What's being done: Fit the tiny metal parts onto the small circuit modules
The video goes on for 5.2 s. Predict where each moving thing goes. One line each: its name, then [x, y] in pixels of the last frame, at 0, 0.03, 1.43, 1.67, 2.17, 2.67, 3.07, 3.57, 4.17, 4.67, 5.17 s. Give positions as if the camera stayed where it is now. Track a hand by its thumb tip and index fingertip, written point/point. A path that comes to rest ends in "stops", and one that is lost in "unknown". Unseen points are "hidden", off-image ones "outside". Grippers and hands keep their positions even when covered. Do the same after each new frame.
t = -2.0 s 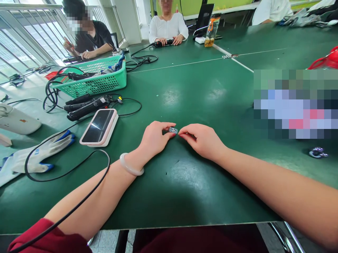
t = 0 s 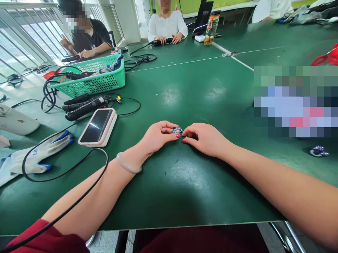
small circuit module: [177, 131] [177, 131] [179, 133] [179, 132] [164, 124] hidden hidden hidden [136, 124] [177, 137] [179, 141]
left hand: [181, 137]/[179, 128] [181, 137]/[178, 129] [182, 139]/[181, 130] [183, 136]/[184, 126] [164, 127]/[168, 120] [135, 123]/[135, 120] [137, 123]/[140, 121] [137, 122]/[136, 118] [133, 114]/[133, 114] [180, 132]/[181, 130] [171, 124]/[175, 124]
right hand: [184, 138]/[183, 138] [185, 138]/[184, 138] [185, 135]/[183, 132] [183, 135]/[184, 133] [183, 134]/[187, 136] [190, 130]/[193, 136] [189, 132]/[192, 137] [189, 132]/[192, 138] [189, 132]/[192, 138] [182, 139]/[180, 133] [188, 127]/[181, 128]

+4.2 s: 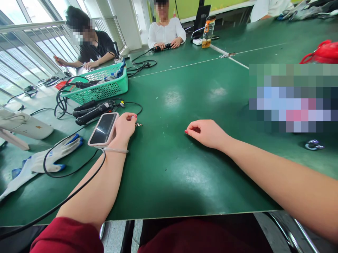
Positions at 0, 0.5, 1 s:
small circuit module: [138, 125] [176, 135] [178, 139]
left hand: [135, 117]/[136, 116] [178, 130]/[179, 128] [170, 124]/[173, 123]
right hand: [186, 131]/[190, 136] [181, 137]/[179, 132] [185, 125]/[179, 127]

